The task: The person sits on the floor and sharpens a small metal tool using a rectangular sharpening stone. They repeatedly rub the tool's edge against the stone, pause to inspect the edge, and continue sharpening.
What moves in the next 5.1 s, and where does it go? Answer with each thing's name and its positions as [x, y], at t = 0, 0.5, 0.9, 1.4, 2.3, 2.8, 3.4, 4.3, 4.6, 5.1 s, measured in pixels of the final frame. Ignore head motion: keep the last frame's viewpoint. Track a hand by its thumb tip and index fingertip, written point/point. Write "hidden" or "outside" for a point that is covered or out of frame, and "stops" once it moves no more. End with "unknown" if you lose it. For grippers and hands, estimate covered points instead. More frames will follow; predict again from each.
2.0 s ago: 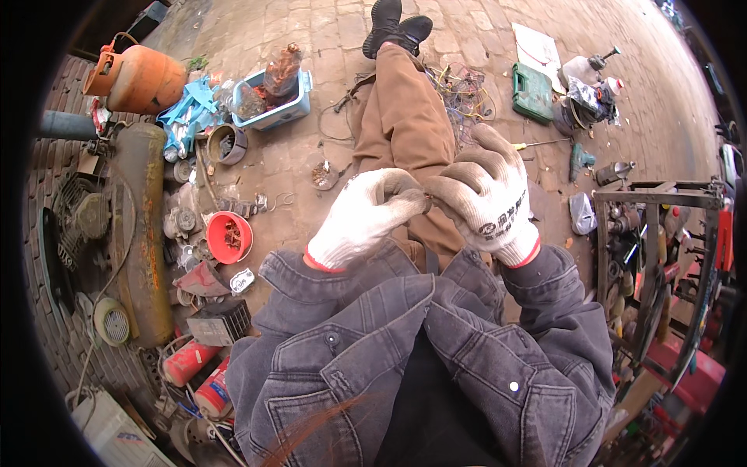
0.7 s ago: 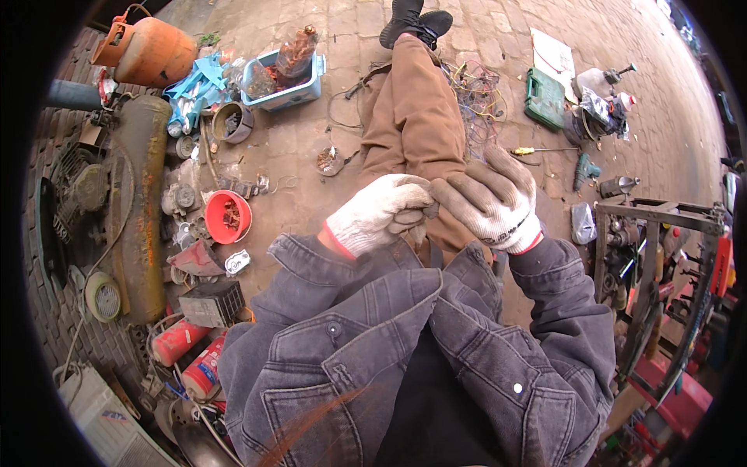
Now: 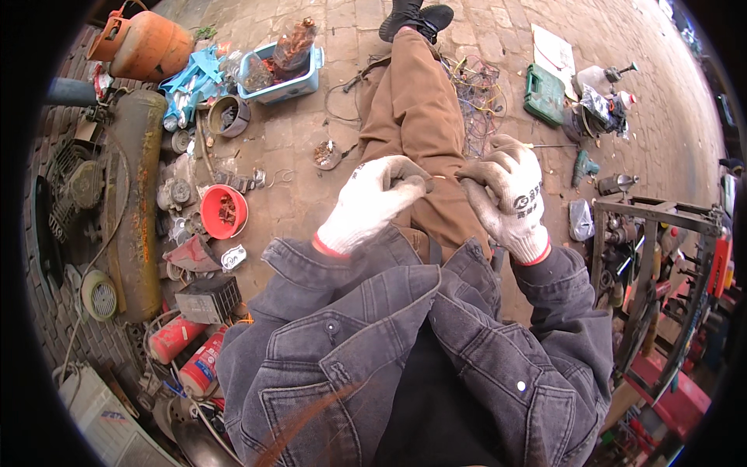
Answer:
thin black wire with bare copper end: [444, 177] [444, 176] [442, 181] hidden hidden [454, 195] hidden hidden hidden hidden
left hand: [421, 186]/[425, 184] [430, 189]/[432, 187] [429, 185]/[424, 183] [430, 193]/[426, 199] [424, 185]/[427, 190] [438, 208]/[437, 200] [423, 181]/[424, 183] [428, 205]/[440, 189] [441, 211]/[460, 190] [442, 182]/[452, 169]
right hand: [469, 185]/[467, 172] [456, 190]/[454, 174] [450, 191]/[454, 174] [457, 200]/[446, 186] [471, 200]/[469, 186] [465, 202]/[466, 191] [478, 185]/[486, 165] [453, 212]/[443, 210] [458, 221]/[440, 208] [481, 186]/[460, 192]

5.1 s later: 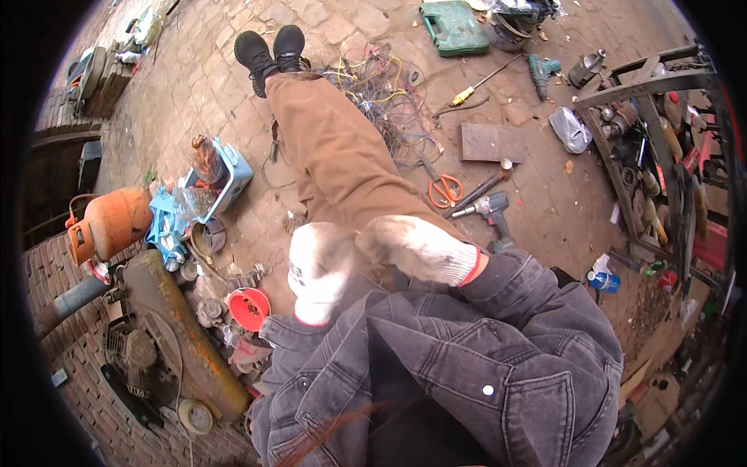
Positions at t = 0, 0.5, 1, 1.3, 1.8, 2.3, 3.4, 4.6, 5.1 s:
thin black wire with bare copper end: hidden hidden [338, 244] [344, 225] [372, 257] [350, 265] [346, 265] [346, 264] [336, 237]
left hand: [343, 246]/[342, 232] [326, 229]/[334, 215] [306, 244]/[318, 224] [288, 251]/[285, 223] [328, 274]/[326, 255] [331, 281]/[340, 270] [331, 281]/[337, 272] [331, 286]/[324, 276] [323, 294]/[284, 256]
right hand: [375, 232]/[362, 248] [346, 259]/[339, 239] [358, 256]/[352, 246] [369, 241]/[360, 238] [378, 219]/[364, 218] [384, 223]/[367, 219] [353, 277]/[345, 258] [352, 267]/[341, 247] [348, 271]/[337, 258]

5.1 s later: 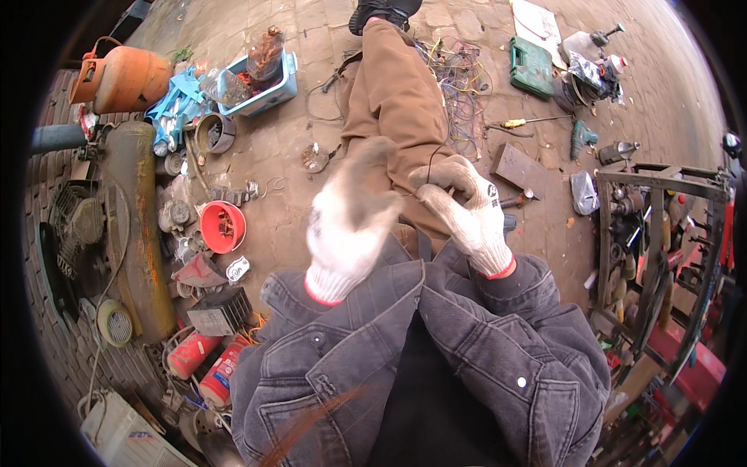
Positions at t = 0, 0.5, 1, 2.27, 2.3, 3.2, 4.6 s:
thin black wire with bare copper end: [432, 158] [422, 171] [424, 145] [414, 206] [417, 203] [372, 267] [401, 88]
left hand: [400, 203]/[379, 146] [400, 193]/[400, 183] [404, 200]/[406, 180] [390, 226]/[397, 219] [391, 227]/[398, 222] [354, 279]/[355, 258] [380, 68]/[381, 62]
right hand: [426, 195]/[418, 179] [427, 210]/[423, 192] [427, 192]/[427, 176] [445, 201]/[440, 166] [436, 211]/[428, 174] [385, 281]/[379, 271] [475, 155]/[470, 143]

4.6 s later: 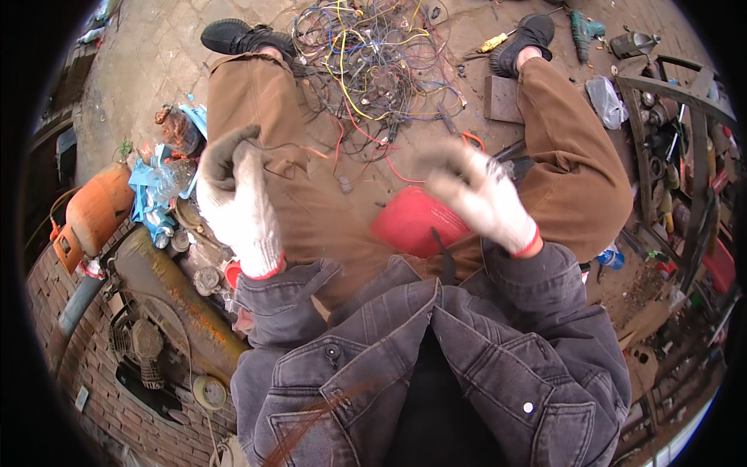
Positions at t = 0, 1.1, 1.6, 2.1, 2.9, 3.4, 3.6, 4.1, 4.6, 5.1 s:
thin black wire with bare copper end: [289, 146] [273, 158] [271, 160] [271, 157] hidden hidden hidden hidden [496, 274] [490, 267]
tangle of multicolored wires: [368, 58] [368, 58] [364, 55] [363, 31] outside stops
thin dark metal blade: hidden [445, 120] [445, 120] hidden hidden hidden [458, 84] [562, 165] [555, 194] [543, 199]
left hand: [246, 148]/[245, 134] [222, 130]/[226, 119] [224, 131]/[228, 122] [232, 128]/[236, 119] [245, 126]/[249, 122] [289, 104]/[296, 95] [288, 95]/[299, 86] [399, 199]/[403, 181] [479, 278]/[487, 264] [469, 261]/[477, 246]
right hand: [433, 182]/[423, 157] [437, 141]/[455, 138] [383, 99]/[396, 102] [430, 21]/[430, 17] [441, 64]/[451, 66] [445, 73]/[463, 64] [461, 95]/[476, 96] [521, 137]/[524, 123] [524, 171]/[519, 154] [514, 180]/[507, 166]

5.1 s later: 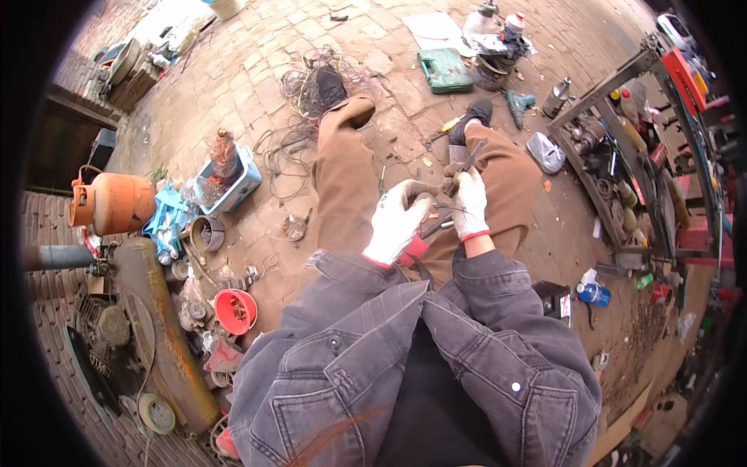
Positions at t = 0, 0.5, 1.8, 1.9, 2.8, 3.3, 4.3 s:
thin black wire with bare copper end: [444, 207] [412, 187] hidden hidden [459, 154] [457, 155] [455, 159]
thin dark metal blade: [469, 160] [409, 161] [475, 173] [482, 170] [474, 165] [465, 161] [459, 165]
left hand: [427, 199]/[431, 192] [399, 186]/[401, 173] [446, 174]/[439, 173] [435, 166]/[428, 165] [456, 159]/[454, 157] stops
right hand: [458, 176]/[452, 169] [425, 183]/[419, 184] [465, 180]/[461, 184] [473, 174]/[477, 182] [470, 174]/[468, 176] [464, 171]/[460, 172] [460, 173]/[457, 181]

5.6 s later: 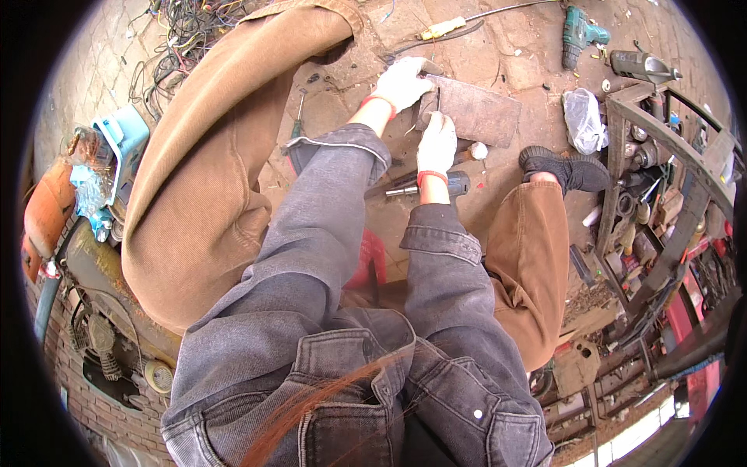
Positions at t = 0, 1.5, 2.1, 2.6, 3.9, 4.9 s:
left hand: [432, 85]/[433, 70] [430, 104]/[426, 82] [431, 104]/[428, 83] [432, 104]/[430, 85] [436, 84]/[428, 68] [436, 85]/[431, 68]
right hand: [436, 116]/[429, 116] [437, 116]/[434, 114] [439, 113]/[437, 115] [438, 113]/[436, 114] [433, 125]/[433, 118] [427, 128]/[428, 120]

